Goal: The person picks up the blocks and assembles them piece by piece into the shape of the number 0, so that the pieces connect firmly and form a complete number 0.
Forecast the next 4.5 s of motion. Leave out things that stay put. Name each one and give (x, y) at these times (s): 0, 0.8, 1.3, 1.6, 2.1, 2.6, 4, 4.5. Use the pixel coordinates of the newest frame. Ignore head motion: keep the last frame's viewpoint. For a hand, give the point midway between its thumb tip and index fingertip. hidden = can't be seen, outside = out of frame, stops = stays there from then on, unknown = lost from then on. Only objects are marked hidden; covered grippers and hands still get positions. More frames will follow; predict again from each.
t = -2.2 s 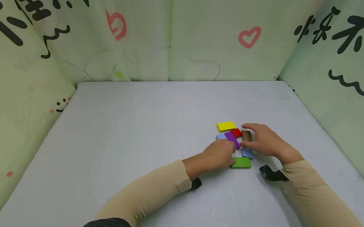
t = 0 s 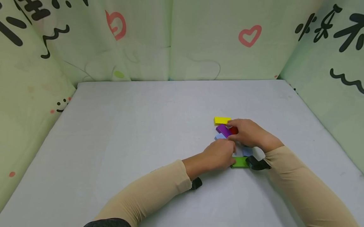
yellow rectangular block: (222, 120) (221, 115) stops
purple rectangular block: (224, 131) (220, 125) stops
red square block: (233, 130) (230, 124) stops
right hand: (231, 131) (229, 125) (228, 122) (235, 122) (247, 132) (250, 136) stops

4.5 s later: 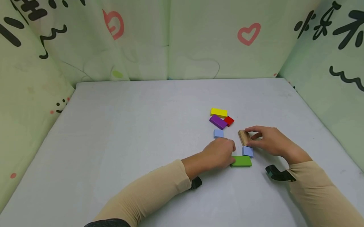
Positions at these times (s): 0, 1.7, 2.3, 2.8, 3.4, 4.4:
right hand: (249, 137) (248, 136) (248, 136) (248, 136) (246, 127) (232, 119)

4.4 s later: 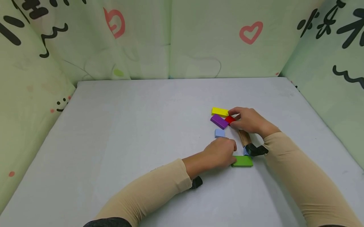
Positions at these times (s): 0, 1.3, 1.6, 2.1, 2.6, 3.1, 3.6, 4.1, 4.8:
red square block: (230, 120) (238, 121) (239, 119) (240, 119) (240, 121) (240, 123) stops
right hand: (234, 119) (241, 120) (241, 119) (241, 120) (242, 121) stops

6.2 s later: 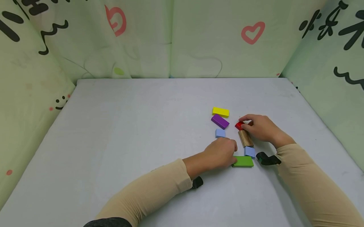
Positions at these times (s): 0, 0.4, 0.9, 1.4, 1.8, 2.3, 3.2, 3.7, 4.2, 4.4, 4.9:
light blue square block: (221, 133) (221, 133) (221, 133) (221, 133) (221, 133) (221, 133) (221, 133) (221, 133) (221, 134) (221, 134) (214, 130)
left hand: (239, 156) (239, 156) (239, 156) (240, 155) (240, 155) (240, 156) (237, 147) (229, 132) (227, 132) (225, 132) (218, 127)
right hand: (244, 123) (246, 122) (247, 128) (248, 135) (248, 138) (249, 142) stops

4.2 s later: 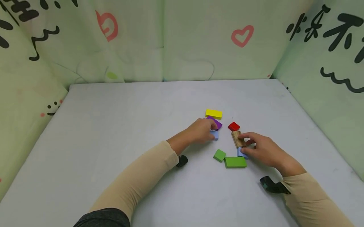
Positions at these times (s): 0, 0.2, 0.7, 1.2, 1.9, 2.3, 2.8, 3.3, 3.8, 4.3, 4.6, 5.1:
purple rectangular block: (216, 123) (216, 123) (216, 123) (216, 123) (214, 124) (215, 125) (218, 126) (219, 126) (216, 127) (216, 126) (216, 128) (215, 132)
light blue square block: (214, 135) (215, 135) (207, 131) (204, 129) (205, 133) (205, 133) hidden hidden hidden hidden hidden hidden
left hand: (220, 133) (218, 133) (211, 129) (208, 126) (213, 123) (216, 123) (219, 124) (221, 125) (220, 123) (218, 124) (219, 126) (218, 130)

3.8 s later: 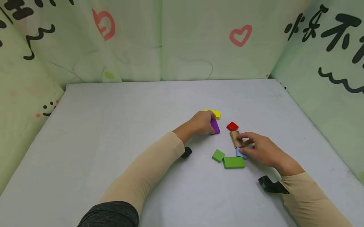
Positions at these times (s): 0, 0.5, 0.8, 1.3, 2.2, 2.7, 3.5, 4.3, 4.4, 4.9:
purple rectangular block: (215, 127) (214, 126) (214, 128) (213, 132) (213, 137) (213, 139) stops
left hand: (218, 123) (217, 124) (217, 126) (217, 130) (216, 135) (216, 137) stops

